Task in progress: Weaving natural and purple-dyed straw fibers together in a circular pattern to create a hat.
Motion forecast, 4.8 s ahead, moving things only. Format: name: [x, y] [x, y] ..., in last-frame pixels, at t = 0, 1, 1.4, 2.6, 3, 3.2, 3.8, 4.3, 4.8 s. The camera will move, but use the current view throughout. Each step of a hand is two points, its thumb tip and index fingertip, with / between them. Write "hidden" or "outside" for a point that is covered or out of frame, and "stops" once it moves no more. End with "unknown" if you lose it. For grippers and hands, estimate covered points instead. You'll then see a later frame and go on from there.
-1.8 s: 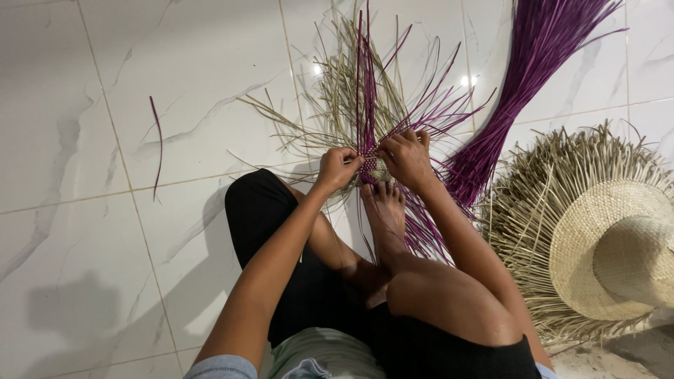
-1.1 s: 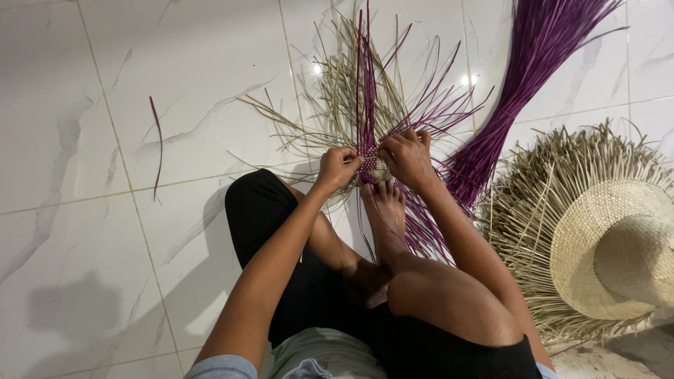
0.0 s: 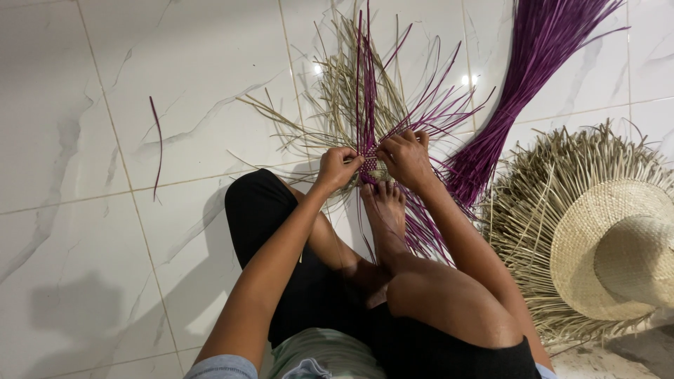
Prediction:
right hand: [379, 156]/[385, 152] [377, 157]/[383, 153] [377, 156]/[383, 153] [378, 155]/[383, 152] [375, 159]/[381, 155] [377, 157]/[380, 154] [380, 153]/[380, 152] [412, 136]/[408, 132] [363, 166]/[364, 148]

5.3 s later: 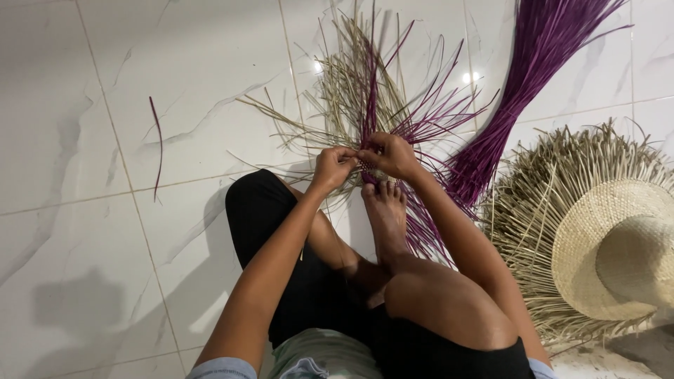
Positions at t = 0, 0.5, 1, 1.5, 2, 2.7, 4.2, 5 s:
right hand: [360, 156]/[364, 149] [365, 153]/[365, 148] [374, 168]/[374, 161] [370, 151]/[372, 148] [371, 179]/[373, 173] [383, 144]/[381, 134] [373, 158]/[372, 154] [367, 158]/[370, 157]

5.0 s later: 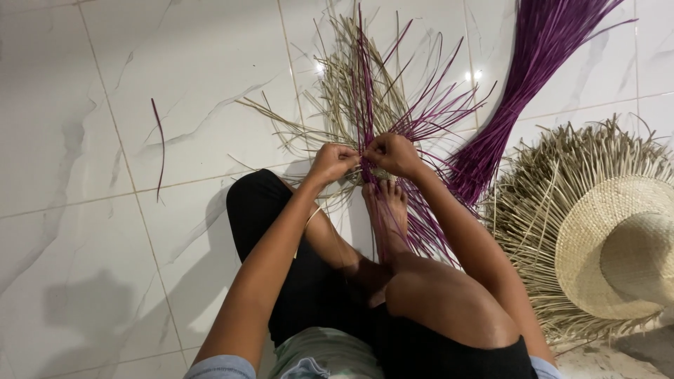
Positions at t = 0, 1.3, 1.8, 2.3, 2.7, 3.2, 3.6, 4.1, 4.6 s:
right hand: [366, 157]/[370, 156] [361, 162]/[369, 160] [359, 159]/[372, 157] [360, 155]/[372, 151] [360, 160]/[371, 154] [359, 157]/[371, 154] [363, 160]/[366, 160] [364, 160]/[371, 156] [367, 139]/[373, 137]

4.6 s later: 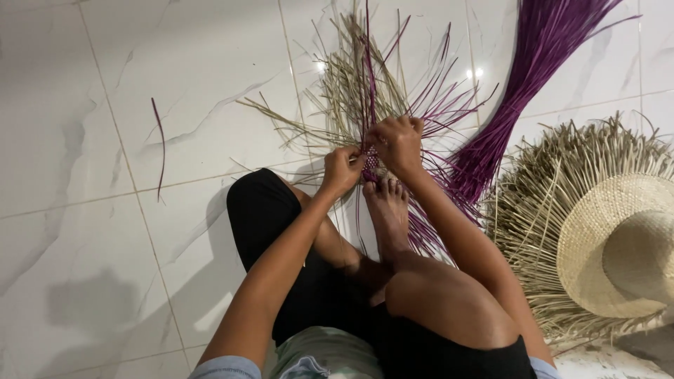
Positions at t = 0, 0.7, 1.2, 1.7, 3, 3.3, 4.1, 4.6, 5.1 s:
right hand: [369, 138]/[375, 136] [372, 182]/[367, 177] [373, 157]/[369, 153] [366, 158]/[370, 153] [375, 154]/[371, 150] [361, 149]/[366, 149] [364, 160]/[367, 159] [361, 159]/[370, 151] [366, 147]/[370, 142]

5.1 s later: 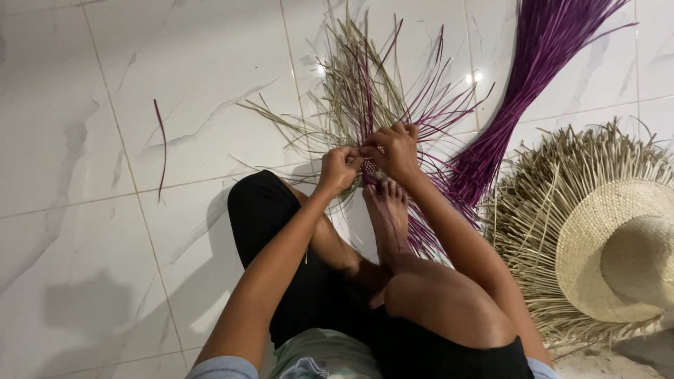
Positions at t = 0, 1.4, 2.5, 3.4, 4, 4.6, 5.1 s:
right hand: [366, 150]/[369, 145] [377, 154]/[384, 153] [371, 167]/[373, 163] [367, 149]/[371, 144] [370, 161]/[374, 158] [372, 157]/[370, 154] [369, 156]/[368, 150]

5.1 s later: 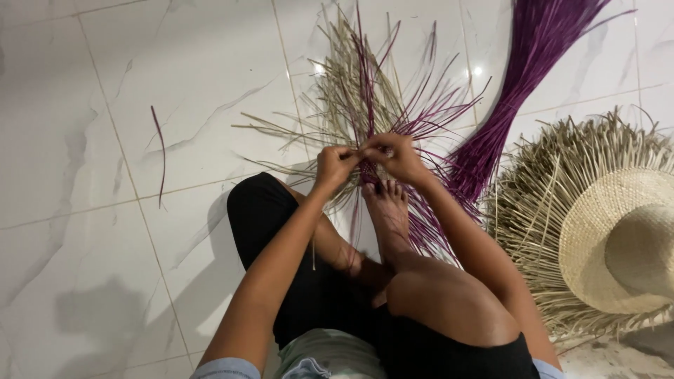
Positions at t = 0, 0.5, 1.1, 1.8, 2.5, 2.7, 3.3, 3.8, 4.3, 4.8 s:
left hand: [366, 154]/[360, 158] [363, 160]/[355, 169] [355, 162]/[352, 159] [353, 161]/[353, 158] [355, 160]/[353, 158] stops
right hand: [364, 156]/[363, 150] [304, 204]/[307, 202] [319, 220]/[308, 214] [358, 143]/[364, 141] [355, 156]/[364, 152] [359, 163]/[363, 154] [353, 150]/[364, 146] [362, 160]/[361, 156] [361, 164]/[365, 158] [361, 144]/[366, 140]

